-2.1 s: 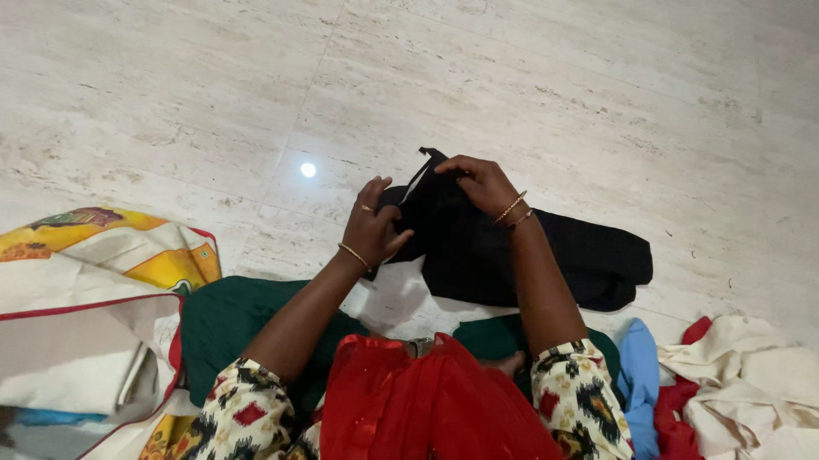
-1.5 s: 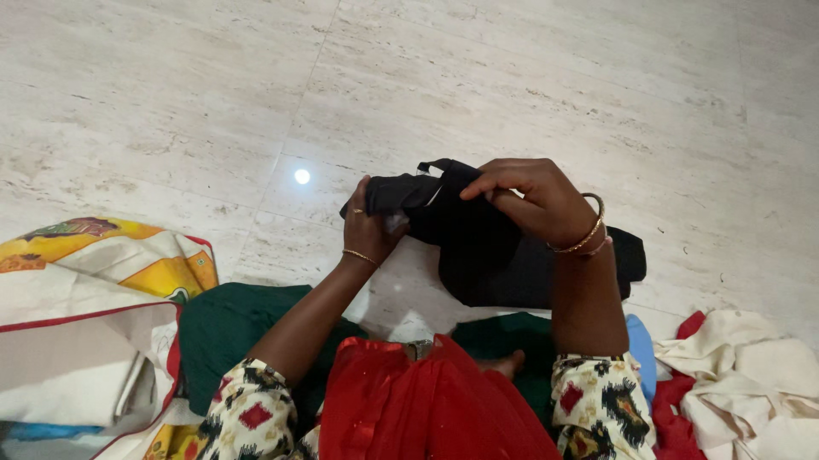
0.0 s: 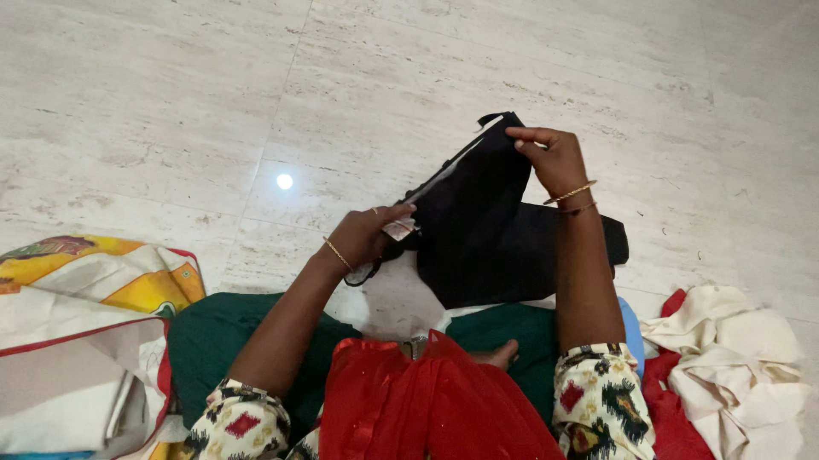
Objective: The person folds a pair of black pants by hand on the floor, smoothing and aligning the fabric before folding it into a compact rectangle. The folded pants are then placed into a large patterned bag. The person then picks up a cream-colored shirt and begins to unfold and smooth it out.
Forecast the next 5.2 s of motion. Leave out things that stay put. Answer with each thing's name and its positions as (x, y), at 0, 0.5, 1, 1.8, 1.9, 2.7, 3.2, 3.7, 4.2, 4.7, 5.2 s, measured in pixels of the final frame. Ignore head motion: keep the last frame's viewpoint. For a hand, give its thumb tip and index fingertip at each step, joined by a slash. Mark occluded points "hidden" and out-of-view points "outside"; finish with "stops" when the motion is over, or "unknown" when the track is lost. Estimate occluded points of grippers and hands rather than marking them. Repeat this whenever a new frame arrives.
black pants: (484, 235) (478, 240) (448, 231) (287, 142) (327, 137) (404, 174) (440, 197) (411, 203) (408, 206) stops
left hand: (386, 233)/(410, 210) (335, 201)/(341, 192) (307, 203)/(281, 155) (154, 94)/(109, 14) (149, 107)/(110, 33) (215, 167)/(193, 112) (342, 191)/(327, 168) (326, 209)/(309, 182) (326, 209)/(308, 181) (324, 209)/(306, 182) (321, 206)/(302, 178)
right hand: (516, 144)/(507, 131) (388, 197)/(375, 186) (375, 280)/(363, 267) (307, 325)/(295, 296) (286, 306)/(276, 267) (532, 157)/(554, 146) (444, 241)/(449, 235) (454, 230)/(460, 226) (515, 277)/(514, 264) (619, 203)/(611, 200) (595, 228)/(592, 222)

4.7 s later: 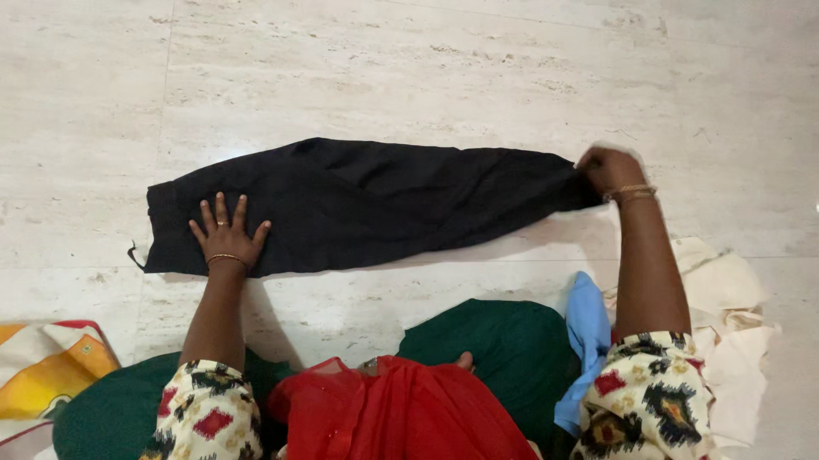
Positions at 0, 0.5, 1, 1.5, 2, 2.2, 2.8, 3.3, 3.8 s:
black pants: (365, 204) (359, 201) (366, 208) (377, 195) (366, 181) (364, 186) (363, 193) (361, 195) (368, 192)
left hand: (269, 223)/(242, 195) (265, 221)/(236, 192) (340, 189)/(338, 169) (293, 146)/(288, 141) (303, 257)/(297, 215) (248, 266)/(237, 212) (206, 259)/(212, 218) (208, 260)/(210, 220) (182, 232)/(165, 226)
right hand: (592, 170)/(583, 167) (568, 196)/(565, 190) (569, 189)/(588, 191) (622, 162)/(634, 158) (547, 178)/(553, 154) (553, 184)/(557, 176) (593, 173)/(591, 171) (579, 223)/(579, 226) (554, 198)/(561, 188)

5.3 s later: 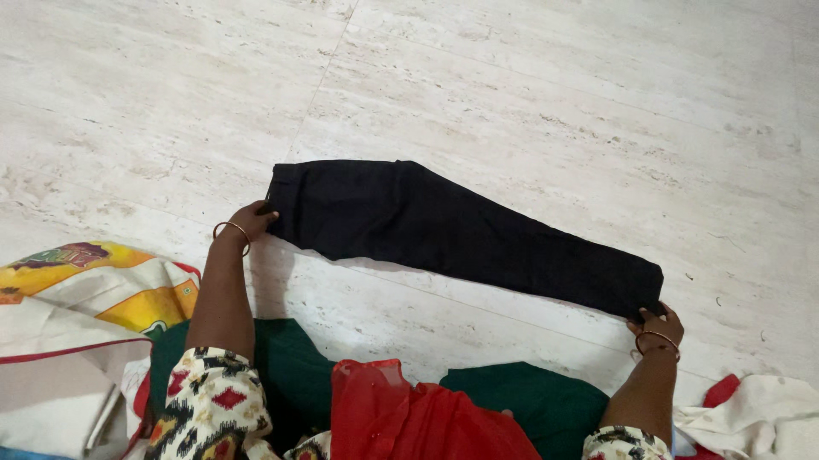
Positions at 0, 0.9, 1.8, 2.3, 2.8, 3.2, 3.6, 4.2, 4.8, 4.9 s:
black pants: (442, 230) (426, 252) (434, 204) (425, 256) (437, 248) (438, 254) (434, 268) (438, 240) (431, 254) (420, 251)
left hand: (282, 216)/(275, 206) (190, 150)/(189, 159) (181, 138)/(182, 126) (245, 238)/(238, 236) (256, 223)/(252, 221) (200, 174)/(197, 155) (214, 161)/(195, 147) (256, 217)/(251, 210) (422, 248)/(417, 215) (425, 254)/(421, 220)
right hand: (637, 302)/(653, 291) (770, 324)/(773, 319) (739, 294)/(735, 287) (646, 321)/(635, 318) (662, 322)/(655, 326) (762, 339)/(782, 325) (776, 325)/(775, 307) (673, 316)/(671, 313) (447, 262)/(452, 240) (409, 262)/(418, 236)

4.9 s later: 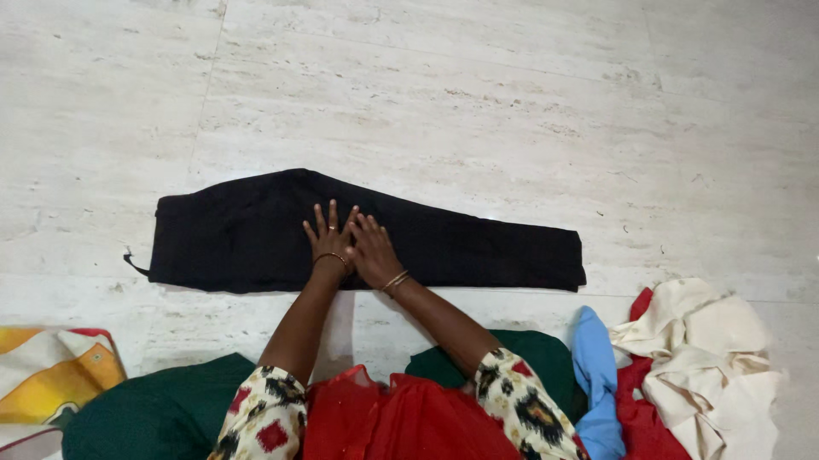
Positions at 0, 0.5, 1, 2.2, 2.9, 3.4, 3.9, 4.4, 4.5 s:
black pants: (361, 238) (371, 238) (367, 234) (372, 235) (371, 223) (375, 223) (332, 220) stops
left hand: (367, 239)/(356, 206) (375, 237)/(358, 206) (370, 236)/(353, 204) (370, 233)/(353, 203) (420, 282)/(412, 247) (426, 290)/(417, 254) (421, 289)/(408, 255) (399, 241)/(381, 222) (400, 238)/(380, 222)
right hand: (351, 250)/(356, 223) (438, 252)/(450, 221) (561, 241)/(592, 225) (570, 235)/(594, 252) (562, 251)/(583, 262) (552, 221)/(568, 217) (455, 211)/(458, 200) (415, 237)/(413, 228) (408, 242)/(404, 228)

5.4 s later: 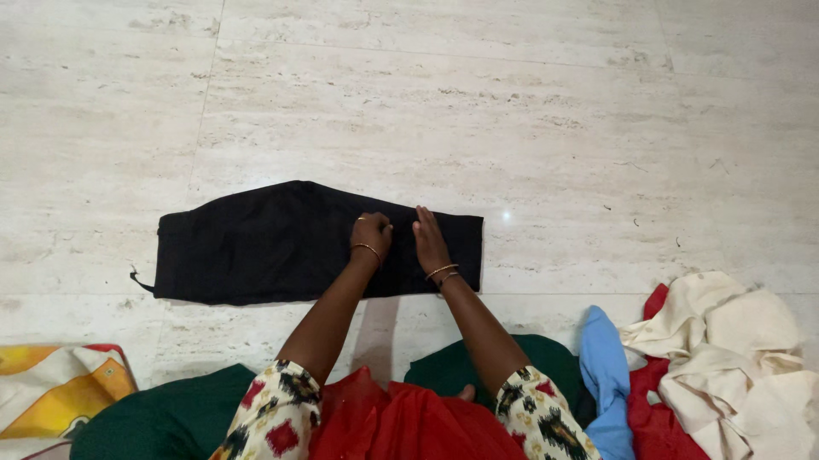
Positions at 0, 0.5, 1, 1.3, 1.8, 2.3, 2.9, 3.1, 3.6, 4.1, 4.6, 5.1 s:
black pants: (317, 243) (324, 240) (318, 243) (318, 243) (322, 240) (310, 245) (312, 241) (314, 241) (311, 238) (312, 228) (281, 229) (272, 235)
left hand: (390, 226)/(385, 223) (395, 235)/(399, 214) (391, 245)/(396, 219) (395, 250)/(372, 213) (393, 254)/(385, 216) (389, 258)/(390, 234) (406, 251)/(401, 225) (430, 254)/(411, 220) (426, 253)/(395, 215) (396, 205)/(390, 191) (313, 213)/(320, 202) (308, 241)/(296, 215)
right hand: (415, 223)/(418, 206) (396, 242)/(403, 215) (436, 227)/(465, 211) (435, 227)/(464, 210) (414, 223)/(438, 198) (427, 228)/(454, 207) (442, 223)/(474, 209) (443, 224)/(475, 208) (460, 232)/(488, 227) (434, 220)/(443, 207) (307, 242)/(312, 229) (326, 242)/(330, 213)

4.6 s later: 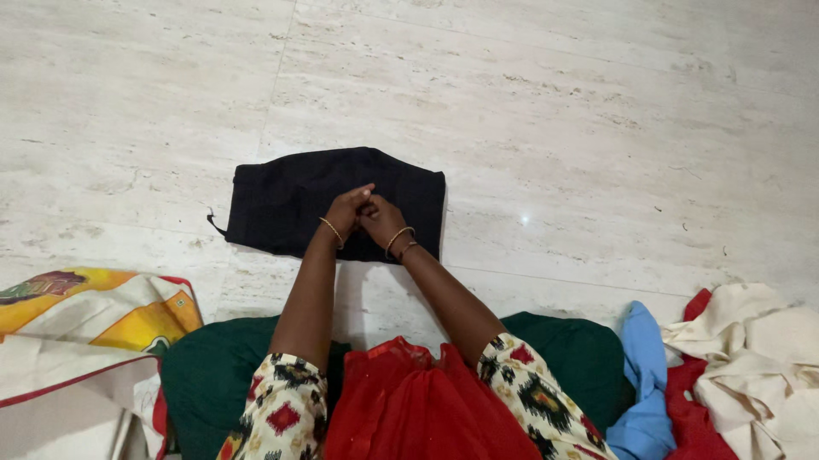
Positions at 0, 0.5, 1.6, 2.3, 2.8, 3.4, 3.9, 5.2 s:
black pants: (337, 202) (326, 208) (333, 209) (335, 207) (333, 209) (399, 239) (391, 224) (376, 228)
left hand: (367, 191)/(373, 182) (356, 218)/(348, 193) (408, 207)/(398, 180) (378, 199)/(346, 173) (376, 199)/(343, 172) (439, 234)/(431, 219) (360, 212)/(347, 201) (371, 244)/(357, 207)
right hand: (359, 217)/(364, 205) (376, 219)/(382, 193) (401, 206)/(416, 178) (411, 202)/(431, 177) (415, 218)/(420, 222) (465, 230)/(478, 204) (354, 229)/(374, 199) (403, 198)/(420, 176)

